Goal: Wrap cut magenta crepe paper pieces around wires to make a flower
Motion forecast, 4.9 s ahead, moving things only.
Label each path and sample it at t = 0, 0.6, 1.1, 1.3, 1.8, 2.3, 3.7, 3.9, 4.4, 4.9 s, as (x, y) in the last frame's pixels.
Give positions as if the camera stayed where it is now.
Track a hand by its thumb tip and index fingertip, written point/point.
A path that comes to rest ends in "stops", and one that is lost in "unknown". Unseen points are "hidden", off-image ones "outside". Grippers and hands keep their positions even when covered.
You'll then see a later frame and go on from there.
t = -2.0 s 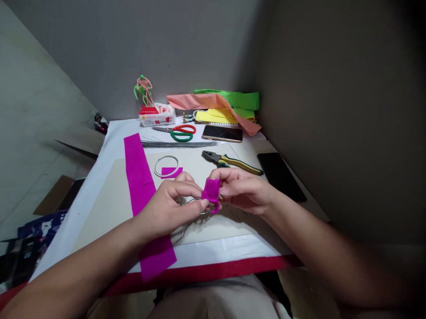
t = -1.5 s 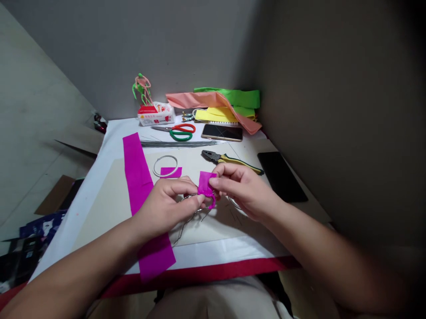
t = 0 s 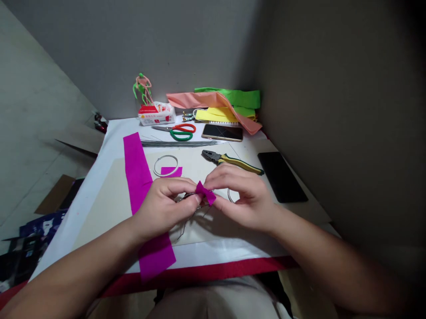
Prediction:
small magenta crepe paper piece: (206, 194) (207, 204) (206, 206) (205, 200) (204, 196) (202, 193) (202, 194) (202, 193) (207, 194) (206, 196)
twisted wire frame: (194, 208) (190, 209) (190, 210) (192, 201) (193, 201) (190, 197) (187, 197) (189, 198) (198, 201) (197, 207)
left hand: (201, 195)/(207, 204) (203, 200)/(209, 203) (199, 198)/(203, 197) (194, 201)/(204, 189) (204, 189)/(206, 188) (201, 186)/(206, 187) (202, 198)/(207, 191) (204, 199)/(208, 189) (211, 204)/(211, 196) (209, 209)/(209, 195)
right hand: (210, 197)/(204, 195) (216, 199)/(204, 203) (217, 198)/(202, 207) (216, 197)/(202, 203) (216, 193)/(202, 196) (209, 183)/(207, 185) (211, 196)/(208, 199) (211, 197)/(207, 197) (209, 200)/(208, 201) (211, 206)/(207, 207)

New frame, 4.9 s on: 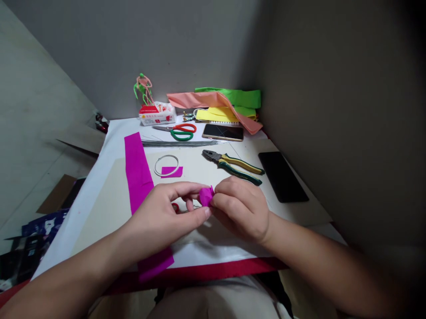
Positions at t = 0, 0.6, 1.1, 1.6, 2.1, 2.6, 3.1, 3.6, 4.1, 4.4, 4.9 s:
small magenta crepe paper piece: (206, 196) (202, 195) (205, 195) (202, 195) (204, 199) (207, 205) (203, 197) (204, 188) (204, 183) (207, 188) (201, 200)
twisted wire frame: (198, 206) (197, 214) (196, 221) (197, 218) (199, 223) (198, 228) (190, 209) (194, 206) (194, 203) (196, 208) (196, 214)
left hand: (209, 209)/(210, 195) (209, 206)/(206, 204) (208, 207)/(209, 201) (206, 206)/(207, 201) (206, 217)/(205, 214) (209, 217)/(204, 226) (205, 205)/(200, 212) (204, 199)/(206, 195) (202, 192)/(201, 196) (203, 193)/(205, 195) (204, 196)/(204, 200)
right hand: (211, 206)/(207, 207) (211, 204)/(204, 203) (213, 205)/(209, 197) (209, 190)/(211, 202) (208, 200)/(215, 199) (210, 202)/(217, 203) (210, 209)/(211, 215) (216, 191)/(217, 197) (203, 195)/(203, 185) (207, 191)/(204, 189) (216, 201)/(199, 201)

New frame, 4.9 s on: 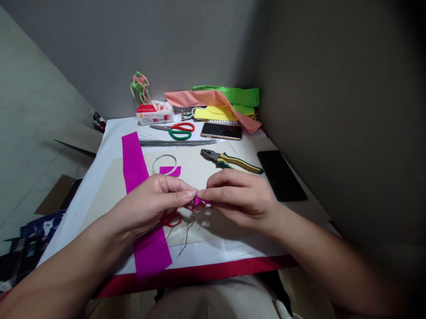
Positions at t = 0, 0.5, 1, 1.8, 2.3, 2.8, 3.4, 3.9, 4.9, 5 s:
small magenta crepe paper piece: (198, 200) (198, 197) (199, 193) (200, 194) (199, 192) (199, 190) (201, 197) (200, 194) (200, 189) (200, 188)
twisted wire frame: (193, 215) (188, 214) (184, 212) (187, 203) (183, 196) (193, 200) (191, 202) (186, 193) (186, 197) (187, 197)
left hand: (201, 197)/(202, 200) (201, 198)/(199, 201) (200, 192)/(200, 199) (198, 191)/(200, 196) (198, 195)/(201, 195) (193, 190)/(202, 191) (194, 199)/(203, 201) (200, 199)/(203, 195) (192, 190)/(200, 190) (190, 190)/(198, 191)
right hand: (213, 201)/(196, 201) (211, 206)/(199, 203) (211, 207)/(198, 202) (203, 195)/(198, 195) (208, 195)/(200, 196) (204, 183)/(201, 191) (206, 197)/(203, 183) (205, 197)/(211, 184) (200, 198)/(201, 186) (201, 193)/(203, 188)

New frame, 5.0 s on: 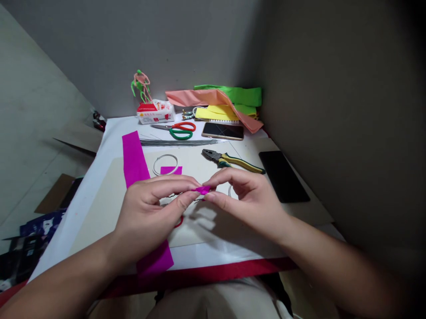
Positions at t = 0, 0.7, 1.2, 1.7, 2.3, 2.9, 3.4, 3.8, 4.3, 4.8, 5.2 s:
small magenta crepe paper piece: (202, 190) (204, 193) (204, 188) (200, 191) (174, 168) (167, 162) (192, 203) (202, 222) (206, 214) stops
twisted wire frame: (189, 198) (192, 205) (195, 210) (194, 210) (174, 188) (167, 187) (185, 220) (192, 236) (190, 218) stops
thin white tape roll: (238, 193) (238, 193) (238, 193) (238, 193) (238, 193) (237, 200) (208, 192) (204, 198) stops
left hand: (193, 191)/(201, 192) (195, 194)/(202, 199) (198, 194)/(207, 191) (202, 196)/(208, 193) (178, 174)/(180, 164) (171, 170)/(176, 162) (192, 204)/(198, 199) (200, 224)/(208, 228) (202, 214)/(212, 221) (199, 212)/(211, 219) (201, 211)/(209, 222)
right hand: (204, 195)/(205, 189) (204, 201)/(205, 196) (206, 195)/(208, 191) (207, 194)/(206, 193) (219, 168)/(218, 166) (233, 183)/(232, 188) (223, 172)/(218, 177) (211, 194)/(201, 186) (204, 195)/(203, 190) (207, 198)/(199, 192) (211, 199)/(199, 188)

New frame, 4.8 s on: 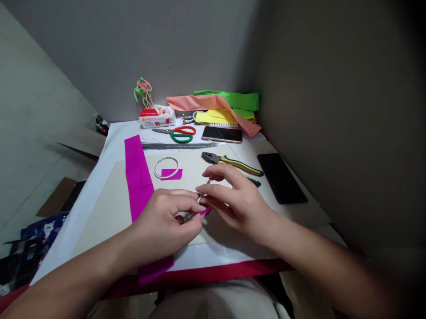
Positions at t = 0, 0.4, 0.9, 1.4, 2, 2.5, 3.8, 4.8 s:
small magenta crepe paper piece: (205, 212) (206, 212) (208, 212) (212, 212) (207, 206) (195, 181) (205, 201) (204, 194)
twisted wire frame: (190, 217) (190, 217) (198, 224) (207, 237) (202, 231) (193, 204) (199, 221) (201, 215)
thin white tape roll: (203, 195) (202, 196) (200, 194) (200, 200) (203, 193) (210, 191) (218, 187) (216, 187)
left hand: (199, 212)/(210, 218) (201, 211)/(208, 222) (201, 215)/(211, 219) (207, 216)/(218, 224) (204, 212)/(207, 218) (198, 184)/(198, 190) (205, 205)/(207, 213) (207, 199)/(209, 202)
right hand: (206, 198)/(199, 193) (210, 199)/(198, 188) (213, 196)/(207, 198) (210, 188)/(212, 193) (210, 182)/(211, 163) (215, 176)/(212, 164) (211, 183)/(214, 177) (229, 168)/(231, 172)

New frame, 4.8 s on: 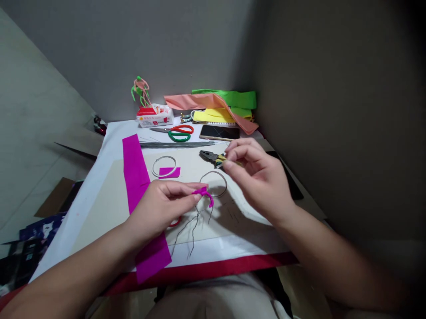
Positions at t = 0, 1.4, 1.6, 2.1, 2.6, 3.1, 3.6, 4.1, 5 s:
twisted wire frame: (198, 212) (200, 211) (200, 212) (201, 210) (200, 207) (201, 211) (199, 213) (195, 203) (190, 201)
small white tape piece: (223, 157) hidden hidden hidden hidden hidden (200, 193) (200, 187) (197, 187)
left hand: (203, 197)/(205, 199) (203, 196)/(204, 192) (203, 197)/(203, 193) (201, 195)/(204, 191) (199, 196)/(203, 195) (199, 197)/(201, 202) (199, 195)/(200, 198) (199, 192)/(204, 185) (201, 191)/(204, 188)
right hand: (225, 165)/(226, 169) (202, 190)/(205, 193) (203, 189)/(205, 193) (206, 188)/(206, 191) (207, 191)/(207, 191) (201, 190)/(209, 175) (198, 195)/(202, 189) (203, 187)/(209, 183) (201, 187)/(206, 187)

